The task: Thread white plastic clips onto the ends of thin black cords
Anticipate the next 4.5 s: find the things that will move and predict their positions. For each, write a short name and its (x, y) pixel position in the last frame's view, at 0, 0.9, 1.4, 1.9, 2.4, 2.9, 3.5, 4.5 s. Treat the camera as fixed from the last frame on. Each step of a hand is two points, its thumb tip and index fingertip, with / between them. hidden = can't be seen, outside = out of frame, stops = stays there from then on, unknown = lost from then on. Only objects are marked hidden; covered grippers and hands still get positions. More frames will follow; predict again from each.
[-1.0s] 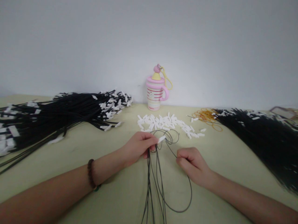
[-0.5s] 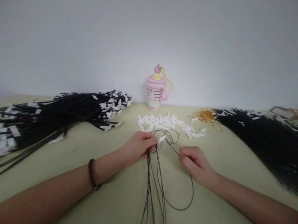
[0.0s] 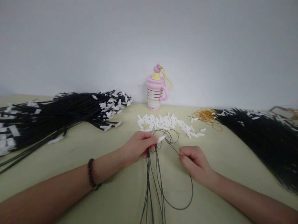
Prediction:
bunch of thin black cords with white clips: (157, 156) (157, 156) (157, 158) (157, 166) (157, 165) (151, 153) (155, 157) (152, 155)
left hand: (159, 140)/(156, 146) (159, 141)/(157, 147) (160, 143)/(158, 149) (164, 154)/(160, 159) (164, 153)/(160, 158) (155, 138)/(154, 143) (162, 146)/(158, 151) (158, 143)/(155, 148)
right hand: (182, 157)/(191, 164) (182, 158)/(192, 166) (177, 157)/(182, 164) (174, 164)/(173, 167) (174, 163)/(173, 166) (176, 149)/(172, 146) (174, 167)/(171, 166) unknown

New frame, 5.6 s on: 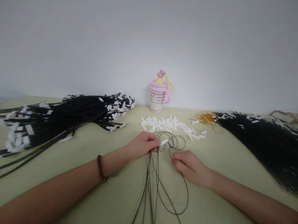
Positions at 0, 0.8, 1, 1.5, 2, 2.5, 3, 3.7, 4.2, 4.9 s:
bunch of thin black cords with white clips: (158, 156) (158, 158) (158, 157) (157, 157) (157, 157) (157, 158) (157, 160) (158, 162) (158, 164) (155, 148)
left hand: (162, 143)/(160, 148) (163, 144)/(159, 150) (162, 144)/(159, 150) (162, 144)/(159, 150) (162, 144)/(159, 150) (162, 144)/(159, 150) (164, 148)/(160, 153) (164, 151)/(161, 157) (166, 152)/(162, 158) (159, 131)/(157, 137)
right hand: (174, 161)/(182, 169) (175, 162)/(183, 169) (175, 163)/(182, 168) (176, 162)/(183, 169) (176, 163)/(183, 169) (176, 162)/(183, 168) (175, 162)/(179, 167) (175, 163)/(177, 166) (174, 165)/(172, 166) (174, 160)/(170, 158)

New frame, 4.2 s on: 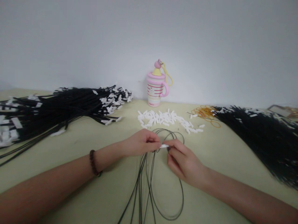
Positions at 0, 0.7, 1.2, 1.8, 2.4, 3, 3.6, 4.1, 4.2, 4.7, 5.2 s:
bunch of thin black cords with white clips: (154, 157) (151, 142) (154, 160) (154, 156) (150, 151) (154, 149) (153, 147) stops
left hand: (162, 146)/(158, 151) (155, 124)/(153, 131) (162, 153)/(159, 158) (161, 142)/(157, 147) (159, 140)/(156, 146) (158, 135)/(156, 140) (158, 134)/(154, 140) stops
right hand: (170, 158)/(168, 159) (171, 153)/(166, 151) (185, 131)/(178, 126) (163, 177)/(156, 175) (212, 107)/(211, 108) (177, 149)/(183, 160) (179, 153)/(179, 165) stops

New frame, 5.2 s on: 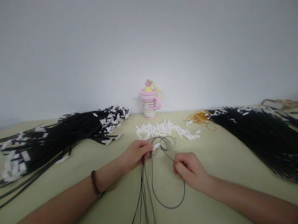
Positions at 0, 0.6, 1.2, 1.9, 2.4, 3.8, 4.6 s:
bunch of thin black cords with white clips: (151, 160) (151, 161) (152, 161) (152, 170) (153, 170) (151, 161) (149, 162)
left hand: (154, 147)/(152, 153) (155, 148)/(151, 154) (155, 148)/(151, 155) (159, 160)/(155, 164) (159, 161)/(155, 165) (155, 150)/(156, 155) (153, 149)/(153, 153)
right hand: (177, 164)/(178, 174) (178, 166)/(178, 174) (179, 165)/(179, 175) (170, 173)/(171, 175) (168, 173)/(165, 174) (174, 161)/(169, 158) (149, 169)/(150, 174)

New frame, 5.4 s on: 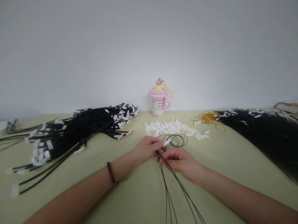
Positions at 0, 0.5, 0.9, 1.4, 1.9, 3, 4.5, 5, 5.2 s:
bunch of thin black cords with white clips: (162, 157) (161, 159) (160, 159) (161, 157) (161, 156) (161, 156) (164, 159) (166, 163) (165, 161)
left hand: (164, 143)/(163, 149) (165, 145)/(164, 151) (165, 146)/(164, 151) (166, 145)/(164, 151) (164, 143)/(163, 149) (163, 141)/(161, 148) (168, 147)/(166, 153) (171, 151)/(169, 157) (168, 147)/(167, 153)
right hand: (165, 164)/(160, 163) (162, 169)/(161, 166) (165, 167)/(165, 163) (189, 138)/(180, 136) (225, 102)/(214, 104) (173, 156)/(180, 164) (173, 155)/(173, 160) (173, 154)/(173, 161) (172, 152)/(171, 159)

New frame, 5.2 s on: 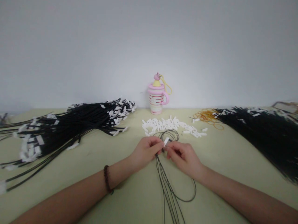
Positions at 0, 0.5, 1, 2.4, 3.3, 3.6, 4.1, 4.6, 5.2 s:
bunch of thin black cords with white clips: (161, 159) (157, 149) (162, 169) (159, 158) (159, 158) (160, 157) (159, 152) stops
left hand: (164, 144)/(163, 151) (158, 134)/(156, 140) (168, 163)/(165, 168) (164, 147)/(162, 153) (164, 147)/(163, 152) (163, 144)/(162, 150) (160, 139)/(160, 144) (161, 140)/(159, 146) (161, 141)/(158, 146)
right hand: (168, 150)/(167, 156) (166, 157)/(162, 157) (182, 130)/(174, 129) (159, 168)/(159, 175) (280, 93)/(260, 122) (195, 127)/(190, 126) (174, 150)/(176, 156) (171, 152)/(172, 158) (172, 153)/(174, 159)

